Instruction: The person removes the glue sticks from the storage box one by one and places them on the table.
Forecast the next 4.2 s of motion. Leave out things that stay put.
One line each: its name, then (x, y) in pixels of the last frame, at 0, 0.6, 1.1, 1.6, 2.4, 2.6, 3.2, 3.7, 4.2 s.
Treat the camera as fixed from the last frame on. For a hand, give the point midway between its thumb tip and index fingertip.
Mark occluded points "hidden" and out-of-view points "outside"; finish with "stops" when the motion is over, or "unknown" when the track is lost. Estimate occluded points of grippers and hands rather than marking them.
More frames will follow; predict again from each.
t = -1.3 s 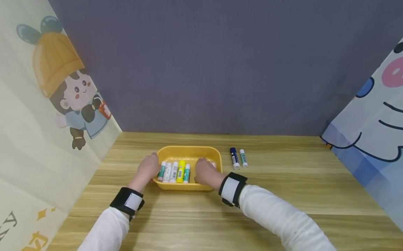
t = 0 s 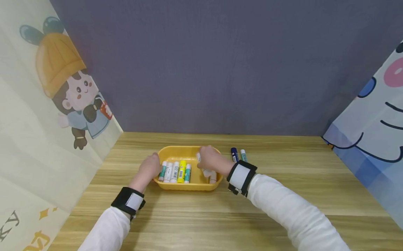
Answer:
white glue stick: (203, 165) (227, 139) (253, 135) (257, 149) (253, 157) stops
right hand: (201, 162) (224, 134) (254, 135) (259, 147) (255, 157) stops

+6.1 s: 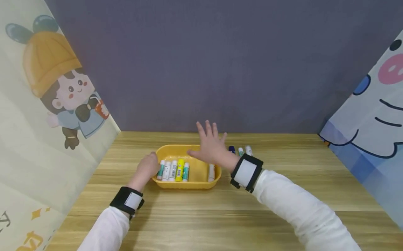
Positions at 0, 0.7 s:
right hand: (194, 137) (187, 163)

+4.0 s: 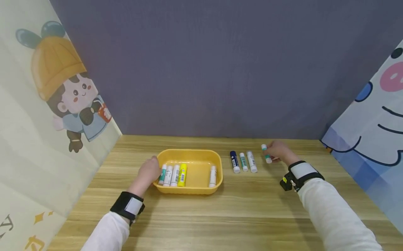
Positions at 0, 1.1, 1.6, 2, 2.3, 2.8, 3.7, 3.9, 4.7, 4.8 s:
green and white glue stick: (266, 154) (258, 161) stops
right hand: (267, 153) (261, 162) (261, 162) (261, 162) (262, 161) (263, 162) (262, 161) (262, 161) (265, 140) (264, 134)

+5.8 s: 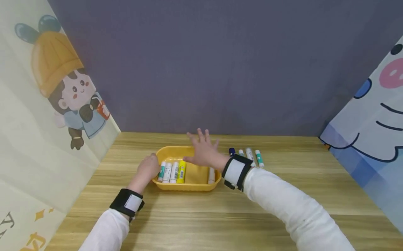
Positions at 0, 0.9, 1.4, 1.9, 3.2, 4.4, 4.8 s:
yellow glue stick: (181, 172) (181, 172) (179, 168) (180, 168) (243, 127) (270, 155) (268, 158)
right hand: (187, 146) (180, 169) (180, 168) (180, 167) (244, 125) (272, 154) (271, 160)

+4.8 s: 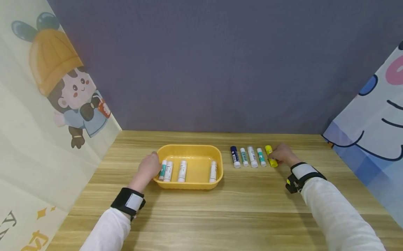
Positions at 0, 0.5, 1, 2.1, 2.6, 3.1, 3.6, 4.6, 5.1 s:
yellow glue stick: (271, 156) (270, 156) (270, 156) (270, 156) (270, 157) (270, 157) (270, 157) (271, 148) (271, 148)
right hand: (274, 158) (272, 159) (272, 158) (272, 156) (272, 158) (273, 156) (273, 156) (274, 146) (271, 109)

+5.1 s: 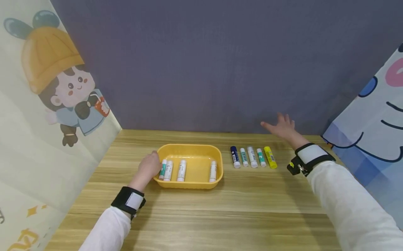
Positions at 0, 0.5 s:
right hand: (273, 117) (238, 97)

